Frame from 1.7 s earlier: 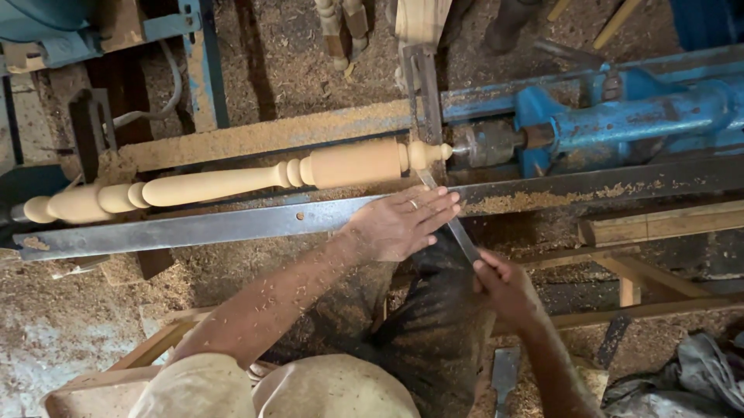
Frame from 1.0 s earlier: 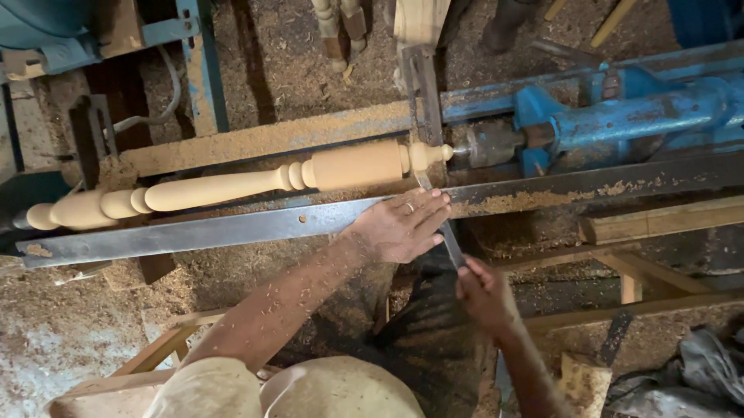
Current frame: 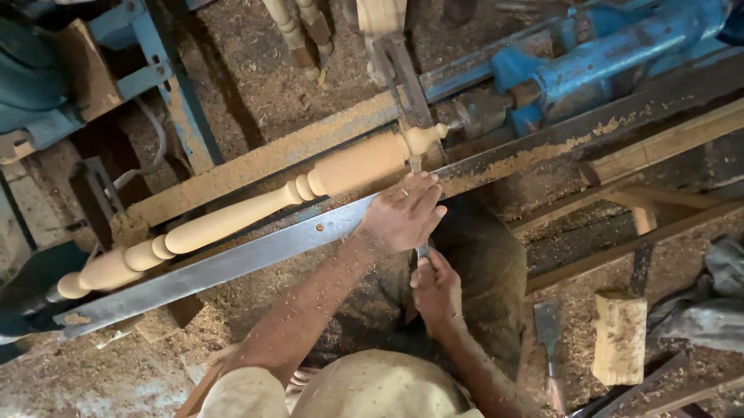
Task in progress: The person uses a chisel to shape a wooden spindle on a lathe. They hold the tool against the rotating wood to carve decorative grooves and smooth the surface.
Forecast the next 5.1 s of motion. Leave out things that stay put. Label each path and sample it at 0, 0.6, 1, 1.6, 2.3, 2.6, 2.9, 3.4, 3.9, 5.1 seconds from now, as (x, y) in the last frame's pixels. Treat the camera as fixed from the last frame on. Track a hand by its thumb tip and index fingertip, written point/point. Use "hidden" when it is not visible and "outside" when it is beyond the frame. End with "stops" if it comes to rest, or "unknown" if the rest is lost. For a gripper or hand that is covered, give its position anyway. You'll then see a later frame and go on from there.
narrow flat steel chisel: (422, 242) (426, 244) (462, 219) (480, 188) (568, 349) (567, 368) (534, 362) stops
left hand: (441, 212)/(437, 187) (441, 217)/(437, 191) (447, 218)/(444, 186) (444, 212)/(448, 176) (541, 274)/(526, 262) (494, 279)/(499, 251) (449, 281)/(450, 252) (443, 279)/(448, 254) (424, 245)/(427, 221) (425, 216)/(442, 191)
right hand: (420, 260)/(412, 248) (426, 258)/(417, 246) (466, 245)/(455, 235) (486, 226)/(475, 215) (516, 363)/(531, 351) (510, 357)/(528, 353) (475, 352)/(482, 341) (466, 343)/(467, 336) (504, 354)/(502, 341) (476, 266)/(468, 235)

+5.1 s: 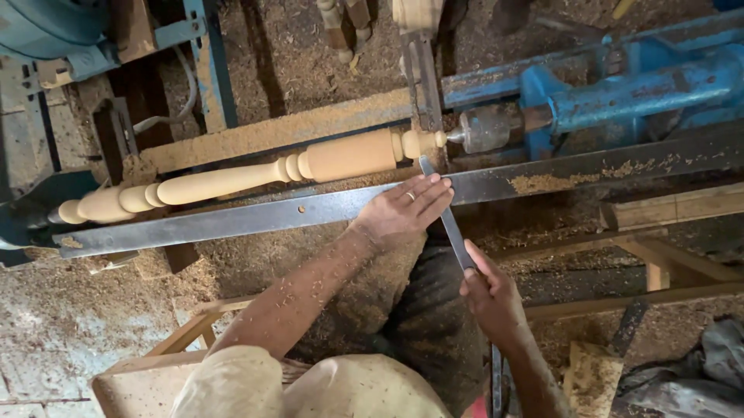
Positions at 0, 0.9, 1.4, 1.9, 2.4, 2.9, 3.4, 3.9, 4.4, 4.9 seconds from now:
long dark steel turning chisel: (456, 238) (454, 236) (452, 236) (450, 238) (446, 237) (439, 237) (431, 236) (427, 237) (437, 232) (449, 225)
right hand: (468, 274)/(467, 242) (465, 272)/(467, 240) (462, 272)/(464, 239) (459, 273)/(461, 240) (453, 270)/(456, 238) (441, 271)/(448, 240) (428, 269)/(437, 240) (423, 268)/(433, 240) (441, 270)/(448, 237) (464, 264)/(463, 229)

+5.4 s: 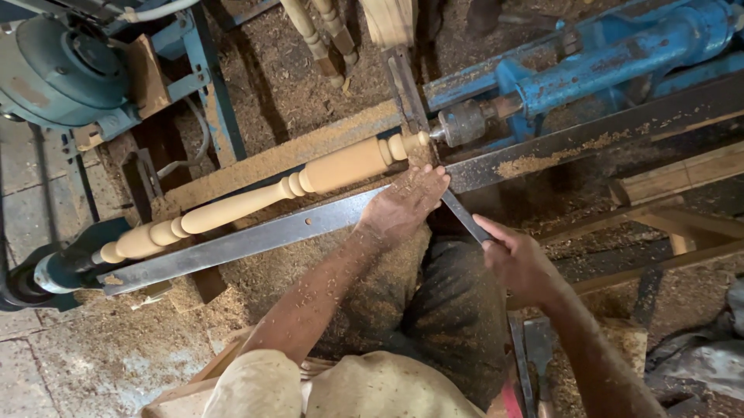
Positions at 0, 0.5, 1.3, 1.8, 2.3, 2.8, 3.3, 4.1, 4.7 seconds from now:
long dark steel turning chisel: (464, 216) (456, 221) (448, 226) (447, 224) (456, 220) (463, 216) (473, 215) (491, 354) hidden
left hand: (427, 210)/(447, 178) (430, 210)/(444, 178) (417, 209)/(443, 180) (419, 214)/(443, 179) (425, 210)/(445, 180) (437, 210)/(444, 178) (431, 212)/(449, 184) (526, 305)/(534, 294) (406, 270)/(414, 264)
right hand: (489, 247)/(481, 219) (474, 255)/(469, 225) (457, 262)/(458, 230) (459, 262)/(460, 228) (476, 255)/(471, 223) (487, 247)/(478, 216) (497, 248)/(486, 216) (482, 363)/(499, 355) (528, 357)/(542, 349)

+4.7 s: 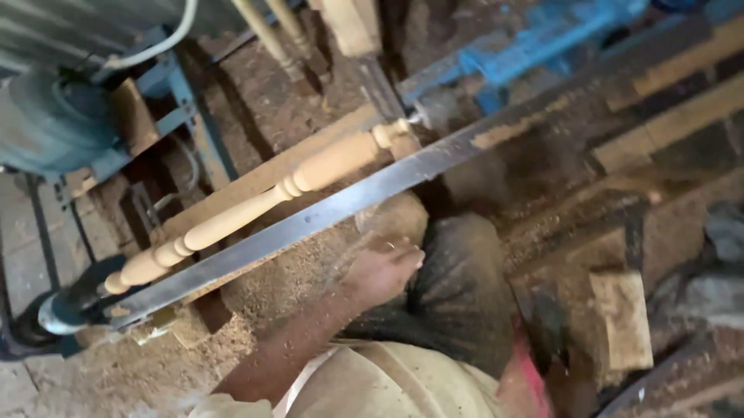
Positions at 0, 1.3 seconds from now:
wide-bladed chisel with wooden handle: (546, 325) (444, 176)
left hand: (414, 266)/(420, 259) (415, 206)/(429, 172)
right hand: (554, 339)/(565, 327) (487, 216)/(477, 189)

